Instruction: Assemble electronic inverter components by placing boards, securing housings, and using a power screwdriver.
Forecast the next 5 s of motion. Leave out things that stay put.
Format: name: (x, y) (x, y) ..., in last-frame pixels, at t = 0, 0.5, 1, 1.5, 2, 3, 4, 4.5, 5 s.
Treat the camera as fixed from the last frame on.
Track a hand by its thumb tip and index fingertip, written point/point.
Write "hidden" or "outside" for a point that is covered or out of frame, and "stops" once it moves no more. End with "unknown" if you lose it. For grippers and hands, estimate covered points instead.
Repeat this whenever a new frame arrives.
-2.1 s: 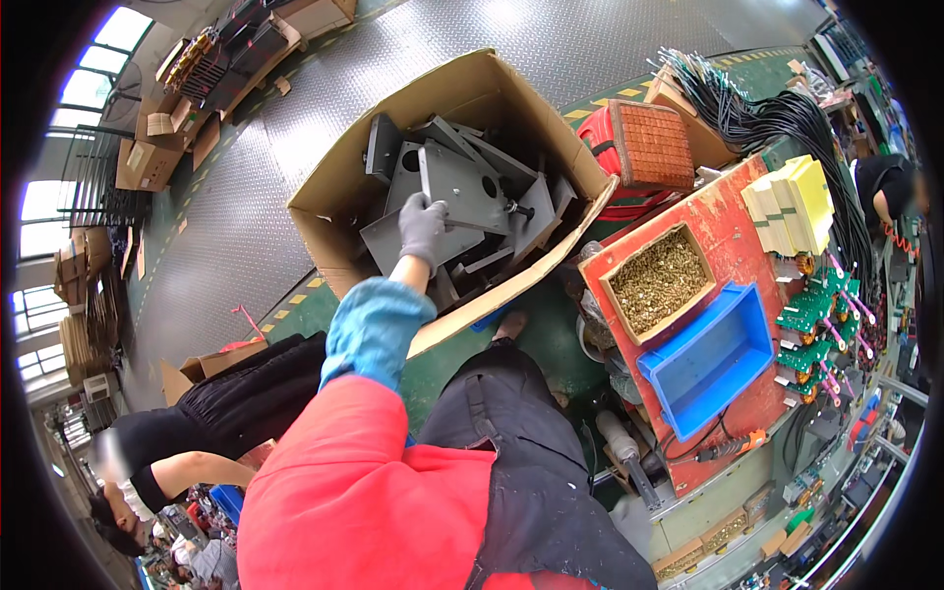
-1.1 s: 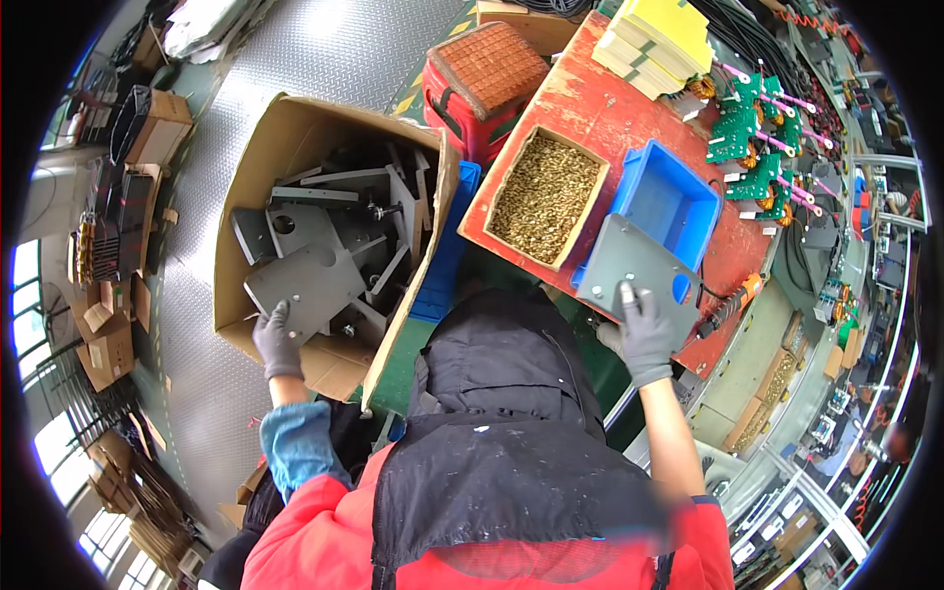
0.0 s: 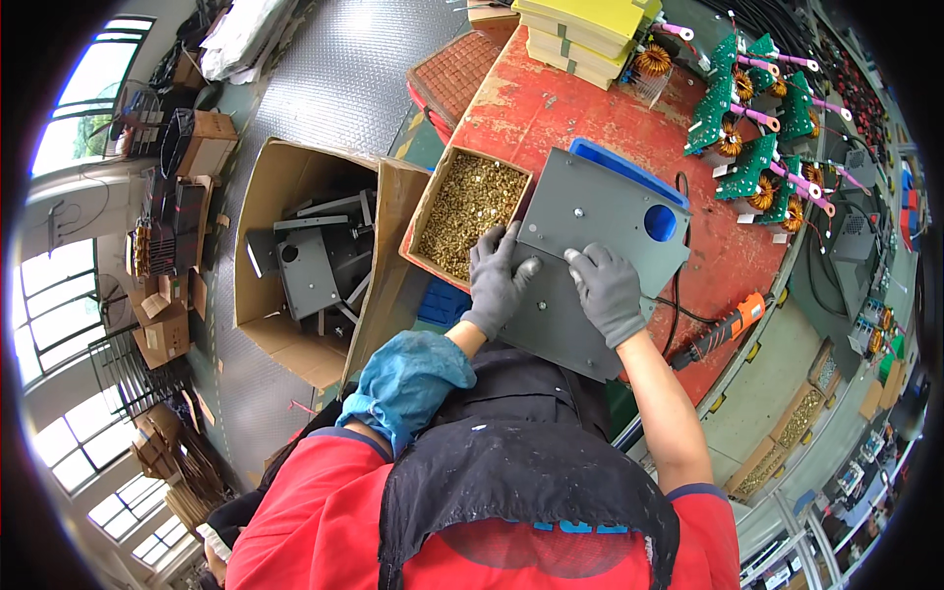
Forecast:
yellow insulation sheet: hidden hidden (616, 207) (609, 227) (608, 224) (603, 218) stops
yellow insulation sheet: (587, 12) outside (614, 202) (607, 223) (608, 220) (559, 311) stops
left hand: (541, 264)/(513, 222) (580, 53)/(576, 3) (583, 257)/(606, 244) (568, 253)/(582, 225) (563, 247)/(580, 225) (529, 288)/(505, 289) (557, 228)/(542, 222) (558, 212)/(543, 210) (565, 208)/(551, 211)
right hand: (574, 273)/(568, 253) (600, 256)/(615, 226) (657, 235)/(656, 218) (641, 255)/(651, 243) (645, 261)/(667, 241) (602, 346)/(615, 335) (644, 272)/(656, 264) (643, 259)/(656, 253) (645, 249)/(663, 242)

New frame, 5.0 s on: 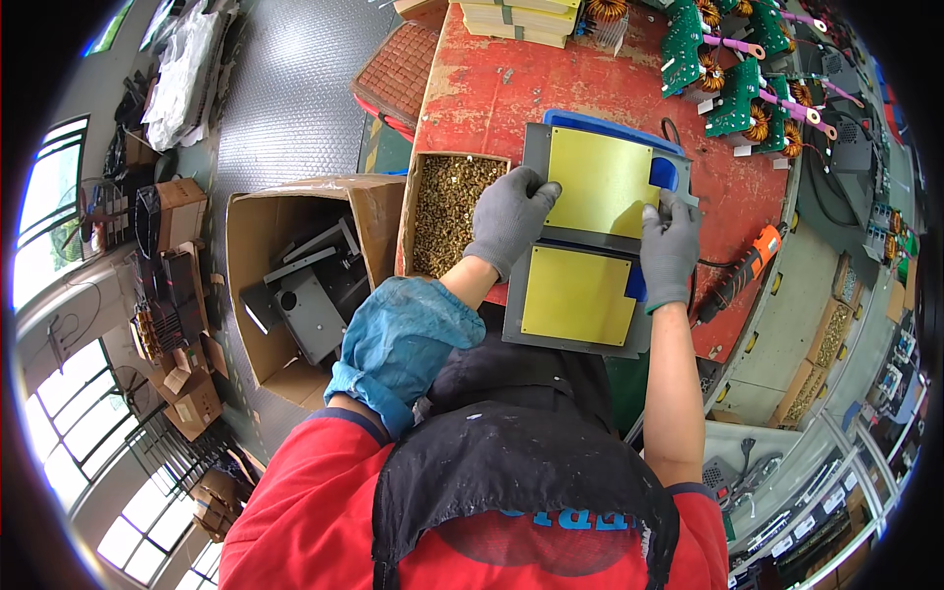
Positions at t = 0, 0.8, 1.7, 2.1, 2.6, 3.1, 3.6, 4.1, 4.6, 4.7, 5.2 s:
green circuit board with heatsink and coil: (743, 106) (743, 106) (743, 106) (743, 106) (750, 108) (815, 150) (523, 299) (505, 323) (489, 325) (461, 319) (398, 336)
green circuit board with heatsink and coil: hidden hidden hidden hidden hidden hidden hidden hidden (631, 226) (677, 169) (602, 179)
left hand: (553, 187)/(540, 193) (543, 188)/(531, 192) (532, 295)/(515, 289) (528, 292)/(512, 287) (514, 279)/(501, 274) (625, 217)/(637, 239) (588, 205)/(647, 235) (511, 250)/(568, 237) (429, 255)/(502, 230) (408, 266)/(460, 235) (352, 305)/(370, 259)
right hand: (647, 208)/(664, 196) (650, 207)/(657, 199) (627, 320)/(638, 307) (622, 320)/(632, 305) (768, 112)/(799, 110) (844, 194)/(843, 175) (590, 444)/(588, 429) (636, 478)/(608, 444) (697, 245)/(728, 144) (730, 164)/(739, 92) (636, 167)/(632, 127)

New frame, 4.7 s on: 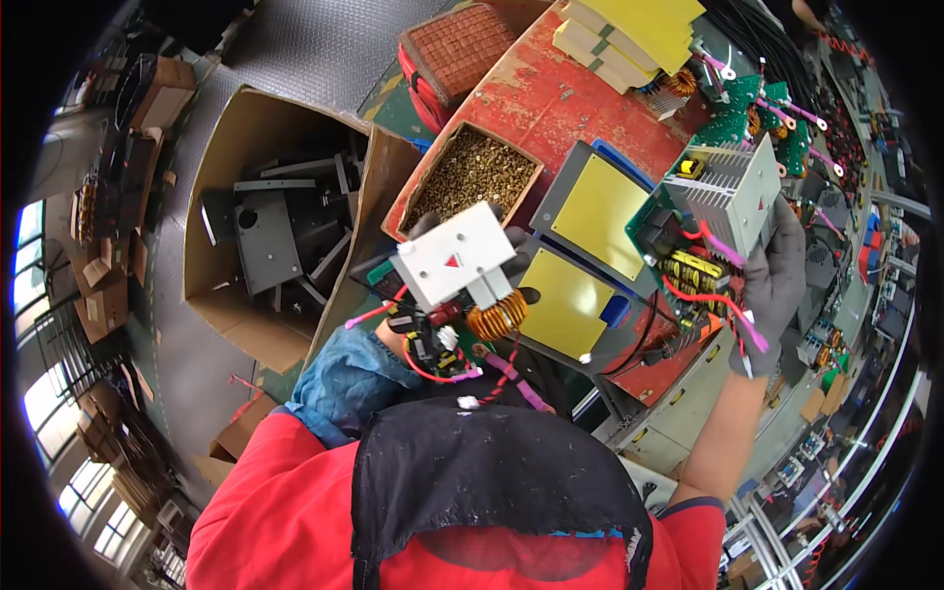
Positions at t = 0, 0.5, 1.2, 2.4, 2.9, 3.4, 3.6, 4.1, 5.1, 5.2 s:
green circuit board with heatsink and coil: (454, 289) (377, 284) (392, 286) (572, 328) (555, 310) (548, 304) (547, 301) (547, 302) (565, 308) (566, 308)
green circuit board with heatsink and coil: (708, 229) (615, 212) stops
left hand: (427, 219)/(493, 209) (350, 237)/(390, 197) (362, 229)/(403, 205) (482, 272)/(483, 247) (476, 284)/(477, 265) (495, 308)/(500, 268) (506, 325)/(516, 273) (504, 327)/(518, 276) (474, 321)/(494, 273) (474, 320)/(494, 272)
right hand: (746, 240)/(767, 195) (649, 215)/(659, 183) (647, 216)/(654, 185) (608, 331)/(605, 303) (586, 309)/(584, 277) (585, 305)/(581, 273) (586, 306)/(581, 273) (581, 309)/(577, 274) (571, 363)/(580, 357) (573, 361)/(579, 358)

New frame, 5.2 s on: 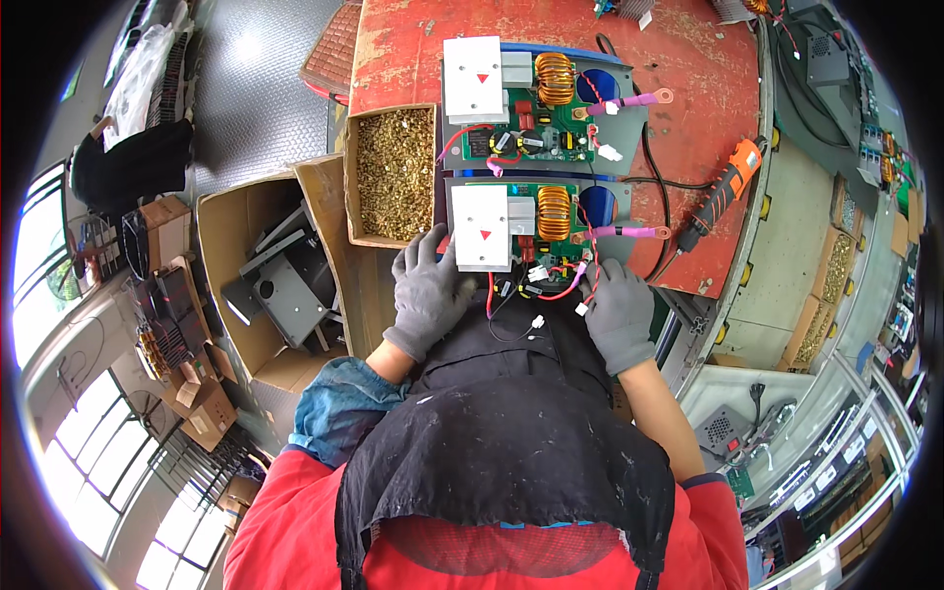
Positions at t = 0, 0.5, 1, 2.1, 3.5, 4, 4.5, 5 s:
green circuit board with heatsink and coil: (522, 233) (545, 234) stops
orange and black power screwdriver: (723, 192) (723, 192) (789, 235) (860, 504) (689, 548) (752, 388) (718, 243) (677, 262)
left hand: (465, 284)/(458, 229) (464, 282)/(455, 230) (412, 203)/(413, 180) (338, 187)/(363, 193) (503, 241)/(525, 283) (475, 214)/(464, 230) (487, 214)/(462, 204) (528, 249)/(527, 213)
right hand: (588, 282)/(594, 276) (687, 247)/(700, 235) (763, 231)/(792, 225) unknown

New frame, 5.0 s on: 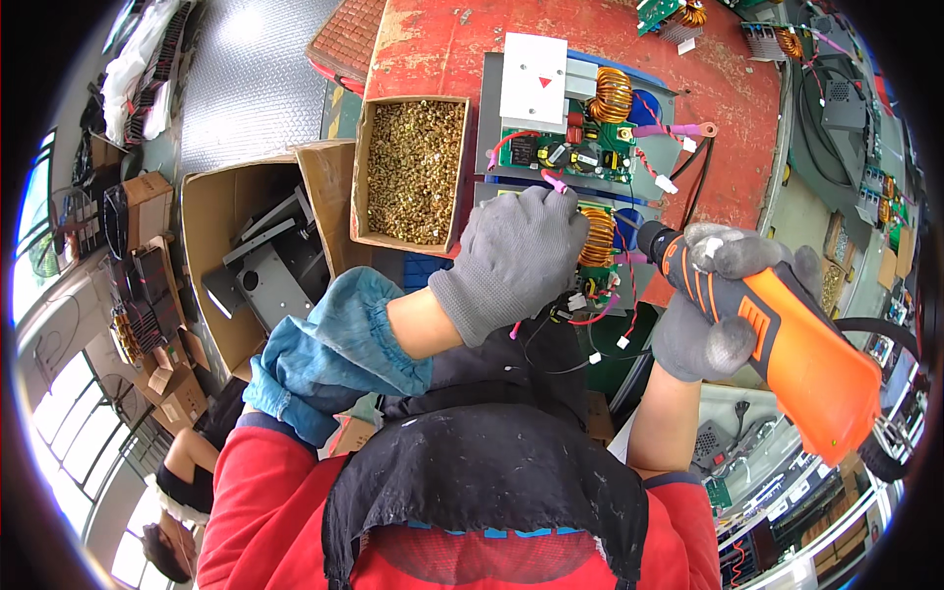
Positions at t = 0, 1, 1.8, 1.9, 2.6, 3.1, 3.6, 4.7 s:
orange and black power screwdriver: (767, 324) (744, 318) (759, 303) (757, 303) (763, 291) (770, 296) (767, 290) (781, 426)
left hand: (558, 267)/(562, 230) (556, 262)/(565, 219) (558, 263)/(569, 215) (558, 263)/(569, 215) (555, 255)/(566, 212) (559, 267)/(563, 228) (559, 263)/(560, 224) (518, 225)/(545, 231)
right hand: (729, 347)/(817, 242) (664, 309)/(751, 229) (702, 298)/(784, 198) (704, 300)/(782, 200) (691, 273)/(774, 164) (718, 295)/(799, 185) (716, 298)/(785, 191) (797, 557)/(838, 434)

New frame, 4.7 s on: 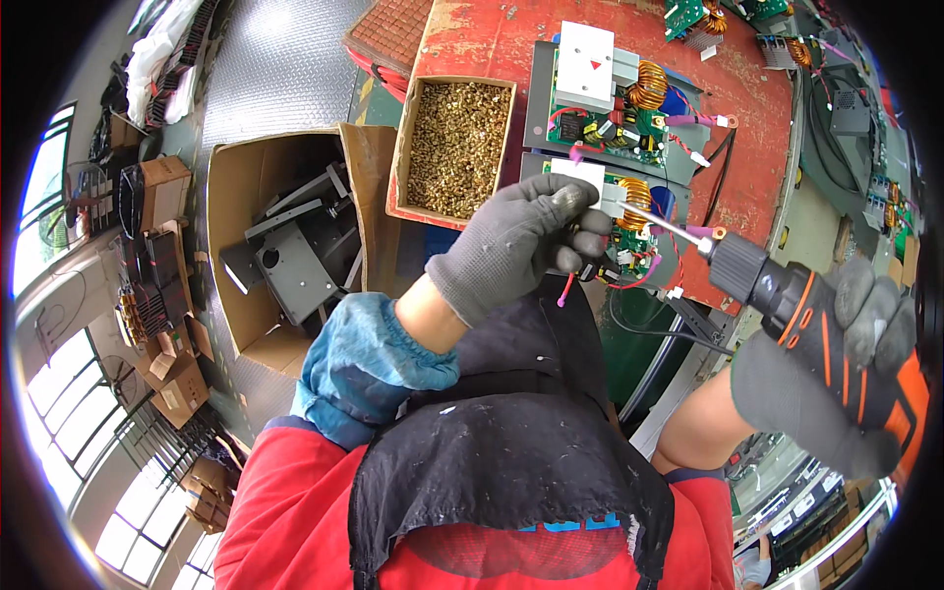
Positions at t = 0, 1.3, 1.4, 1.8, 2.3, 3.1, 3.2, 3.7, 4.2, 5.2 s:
orange and black power screwdriver: (826, 347) (752, 446) (761, 446) (808, 449) (772, 395) (749, 391) (739, 394) (760, 366) (784, 359) (632, 311)
left hand: (573, 183)/(593, 195) (567, 187)/(587, 234) (569, 195)/(589, 243) (549, 279)/(519, 244) (545, 269)/(520, 238) (528, 262)/(516, 245) (528, 260)/(517, 247) (512, 249)/(509, 238) (517, 192)/(549, 223) (491, 182)/(511, 207)
right hand: (862, 476)/(876, 343) (722, 588)/(775, 481) (722, 582)/(775, 478) (792, 553)/(835, 459) (773, 432)/(816, 361) (707, 378)/(772, 326) (684, 379)/(757, 337) (717, 375)/(777, 295) (808, 533)/(822, 358) (634, 569)/(667, 239)

